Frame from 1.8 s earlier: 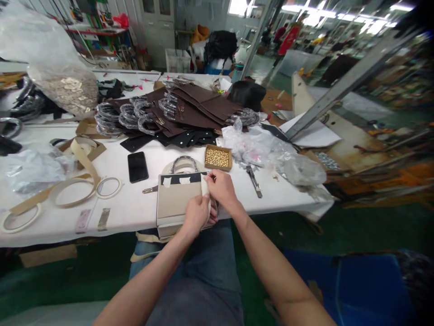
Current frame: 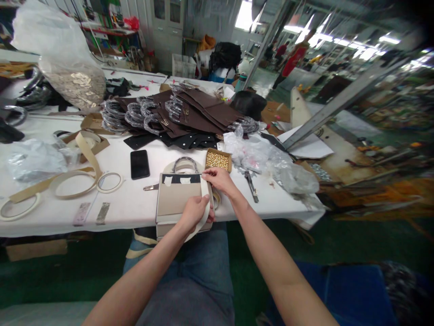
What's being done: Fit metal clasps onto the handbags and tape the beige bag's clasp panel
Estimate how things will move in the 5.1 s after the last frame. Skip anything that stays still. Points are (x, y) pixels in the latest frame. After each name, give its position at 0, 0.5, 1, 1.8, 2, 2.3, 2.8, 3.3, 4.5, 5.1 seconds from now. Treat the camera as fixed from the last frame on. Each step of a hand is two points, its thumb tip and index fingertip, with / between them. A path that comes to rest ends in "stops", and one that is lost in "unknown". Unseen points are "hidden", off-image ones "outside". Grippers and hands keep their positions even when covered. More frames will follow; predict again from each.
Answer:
long beige tape strip: (205, 208) (206, 210) (173, 242) (71, 286) (41, 299) outside outside (40, 274) (45, 269) (49, 262)
left hand: (211, 192)/(212, 207) (212, 196)/(214, 205) (224, 213)/(226, 226) unknown

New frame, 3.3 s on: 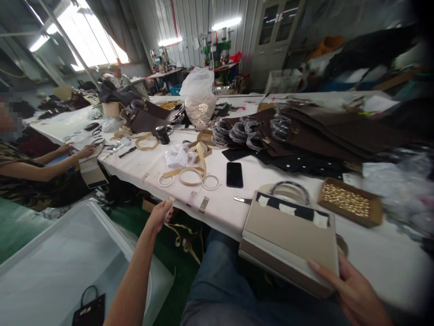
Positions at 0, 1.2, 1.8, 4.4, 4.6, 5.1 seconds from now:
long beige tape strip: (175, 226) (176, 224) (177, 221) (191, 213) stops
dark brown handbag: (89, 312) (89, 312) (89, 312) (277, 263) (308, 262) (283, 230)
left hand: (174, 202)/(175, 204) (171, 201)/(170, 209) (175, 196)/(171, 205) (249, 232)/(252, 233) (269, 225)/(271, 227) (260, 205)/(249, 197)
right hand: (314, 260)/(314, 240) (312, 261)/(312, 243) (313, 261)/(312, 243) outside (360, 265)/(391, 248) (313, 211)/(326, 211)

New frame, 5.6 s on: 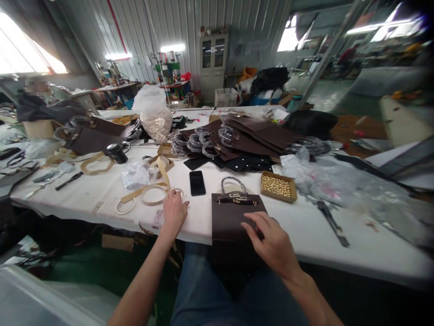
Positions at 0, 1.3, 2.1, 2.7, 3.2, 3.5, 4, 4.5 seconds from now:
dark brown handbag: (237, 226) (237, 226) (237, 226) (240, 232) (246, 230) (247, 233) stops
small thin white tape roll: (177, 195) (203, 210) (177, 212) (171, 197) (174, 199) stops
left hand: (185, 201)/(183, 196) (207, 214)/(207, 206) (181, 208)/(183, 209) (185, 200)/(177, 188) (234, 214)/(243, 206) (233, 210)/(234, 195) (233, 211)/(238, 200) (234, 211)/(238, 198)
right hand: (246, 223)/(245, 216) (213, 211)/(210, 211) (222, 218)/(215, 218) (250, 213)/(247, 203) (255, 202)/(254, 196) (250, 204)/(246, 201) stops

